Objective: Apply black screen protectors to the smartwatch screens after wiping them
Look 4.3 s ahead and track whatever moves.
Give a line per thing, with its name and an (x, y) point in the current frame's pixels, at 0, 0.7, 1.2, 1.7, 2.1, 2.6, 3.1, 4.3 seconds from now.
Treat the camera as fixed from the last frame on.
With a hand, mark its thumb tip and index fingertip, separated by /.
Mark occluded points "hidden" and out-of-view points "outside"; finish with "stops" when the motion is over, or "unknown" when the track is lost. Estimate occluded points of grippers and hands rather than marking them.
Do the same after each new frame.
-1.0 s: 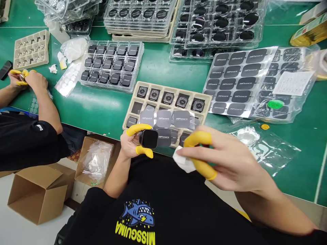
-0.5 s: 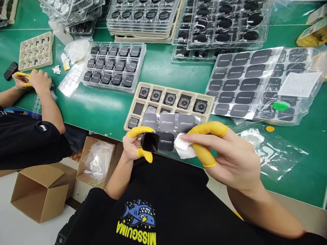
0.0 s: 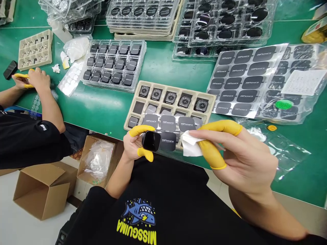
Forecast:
white wiping cloth: (191, 144) (178, 139) (162, 148) (161, 142) (162, 142) (173, 138) (179, 143) (195, 139)
clear strip of black screen protectors: (171, 129) (170, 129) (170, 127) (169, 126) (167, 125) (162, 126) (170, 130) (170, 130)
black screen protector: (168, 141) (167, 140) (169, 136) (170, 135) (169, 133) (160, 137) (165, 140) (168, 141)
left hand: (150, 162)/(150, 129) (156, 164)/(152, 130) (157, 163)/(155, 131) (159, 160)/(155, 129) (159, 159)/(156, 128) (150, 156)/(146, 126) (152, 161)/(150, 128) (152, 160)/(149, 129)
right hand: (199, 137)/(185, 138) (187, 140)/(178, 139) (175, 149)/(161, 146) (169, 150)/(156, 143) (171, 149)/(157, 142) (185, 140)/(169, 133) (190, 143)/(174, 137) (206, 135)/(185, 135)

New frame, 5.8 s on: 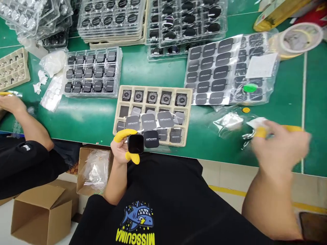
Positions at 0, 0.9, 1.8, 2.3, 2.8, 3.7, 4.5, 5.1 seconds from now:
black square smartwatch: (136, 144) (147, 156) (150, 153) (152, 155) (150, 149) (147, 139) (144, 140) (142, 140)
clear strip of black screen protectors: (151, 127) (155, 132) (155, 137) (151, 136) (157, 133) (156, 122) (148, 123) (147, 122)
black screen protector: (151, 139) (164, 144) (169, 144) (165, 145) (166, 145) (184, 134) (144, 137) (143, 139)
left hand: (141, 157)/(132, 133) (147, 163)/(138, 143) (151, 177)/(142, 142) (157, 182)/(149, 146) (156, 169)/(144, 139) (149, 160)/(142, 130) stops
right hand: (252, 131)/(260, 120) (159, 151)/(163, 127) (166, 147)/(167, 140) (166, 145)/(166, 143) (168, 137)/(165, 141) (175, 144)/(178, 145) (148, 135)/(153, 140) (146, 135)/(151, 139)

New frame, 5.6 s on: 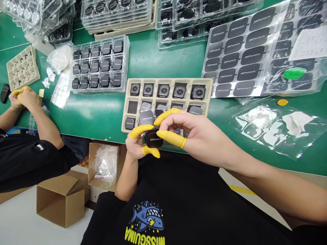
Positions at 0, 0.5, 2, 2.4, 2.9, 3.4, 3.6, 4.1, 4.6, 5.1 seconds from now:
black square smartwatch: (153, 139) (152, 139) (154, 140) (152, 110) (132, 106) stops
black square smartwatch: (198, 92) (198, 92) (198, 92) (198, 92) (198, 92) (195, 90) (197, 90) (163, 139) (152, 143) (154, 133)
clear strip of black screen protectors: (157, 118) (157, 118) (163, 131) (154, 132) (138, 136) (142, 125) (141, 118) (156, 115) (151, 118) (162, 118)
black screen protector: (154, 139) (153, 139) (154, 140) (152, 109) (132, 106) stops
left hand: (160, 159)/(149, 128) (159, 158)/(149, 128) (154, 160)/(152, 130) (143, 145)/(138, 133) (127, 143)/(126, 143) (131, 135)/(129, 133) (133, 133)/(135, 131) (159, 146)/(156, 129) (153, 146)/(151, 133) (163, 156)/(154, 125)
right hand: (160, 135)/(162, 138) (159, 135)/(161, 138) (152, 133)/(160, 137) (148, 108)/(157, 108) (133, 104)/(134, 99) (196, 93)/(199, 86) (194, 94)/(198, 87) (151, 141)/(154, 134) (155, 148)/(153, 138) (167, 133)/(166, 133)

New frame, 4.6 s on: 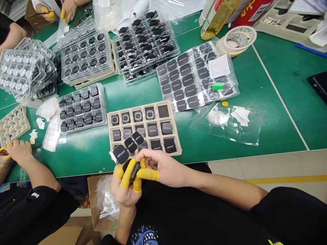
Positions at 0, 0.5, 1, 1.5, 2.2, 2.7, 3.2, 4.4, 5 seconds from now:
black square smartwatch: (135, 171) (132, 163) (140, 172) (139, 166) (137, 163) (136, 161) (137, 164) (133, 167) (131, 166)
white wiping cloth: (241, 116) (241, 116) (241, 116) (241, 116) (237, 109) (250, 106) (140, 171) (137, 160) (139, 156)
clear strip of black screen protectors: (130, 147) (138, 146) (138, 151) (138, 147) (139, 146) (140, 145) (143, 149) (140, 148) (139, 146)
left hand: (139, 172)/(132, 161) (148, 180)/(133, 154) (152, 183)/(139, 159) (145, 173)/(133, 158) unknown
right hand: (132, 178)/(136, 165) (139, 162)/(144, 159) (139, 166)/(144, 166) (153, 162)/(159, 163) (226, 110)/(232, 105) (245, 114)/(247, 112) (149, 171)/(137, 170) (148, 162)/(136, 160) (153, 153)/(138, 158)

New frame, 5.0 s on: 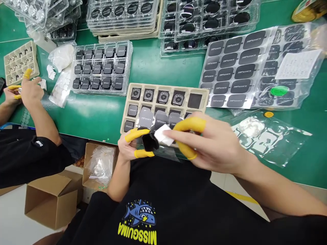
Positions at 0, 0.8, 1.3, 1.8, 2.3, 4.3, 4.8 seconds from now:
black square smartwatch: (150, 142) (150, 140) (144, 140) (146, 142) (148, 142) (145, 144) (156, 150)
white wiping cloth: (164, 135) (152, 149) (167, 131) (149, 146) (158, 137) hidden (312, 135)
clear strip of black screen protectors: (161, 125) (161, 126) (157, 128) (161, 127) (161, 127) (157, 131) (167, 130)
left hand: (153, 160)/(145, 132) (153, 156)/(147, 131) (149, 157)/(140, 132) (154, 159)/(146, 133) (152, 159)/(143, 132) (148, 162)/(140, 134) (163, 166)/(152, 137)
right hand: (181, 136)/(164, 136) (166, 152)/(155, 150) (188, 132)/(169, 130) (160, 150)/(148, 146) (177, 136)/(161, 135) unknown

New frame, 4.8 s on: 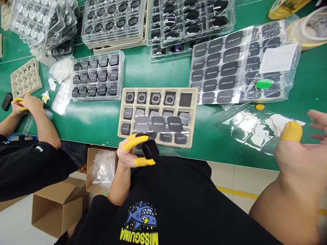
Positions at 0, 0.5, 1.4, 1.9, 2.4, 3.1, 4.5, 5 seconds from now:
black square smartwatch: (150, 149) (148, 145) (162, 142) (155, 138) (152, 143) (155, 140) (150, 141) (145, 141)
white wiping cloth: (281, 123) (283, 121) (204, 136) (159, 139) (157, 142) (156, 147) (163, 140) (183, 148)
clear strip of black screen protectors: (158, 130) (158, 128) (168, 125) (163, 125) (164, 129) (163, 128) (161, 127) (156, 127)
left hand: (158, 164)/(146, 137) (152, 157)/(140, 136) (166, 154)/(156, 131) (163, 155)/(152, 132) (156, 160)/(145, 133) (163, 157)/(153, 132) (154, 159)/(145, 132) (149, 158)/(139, 133)

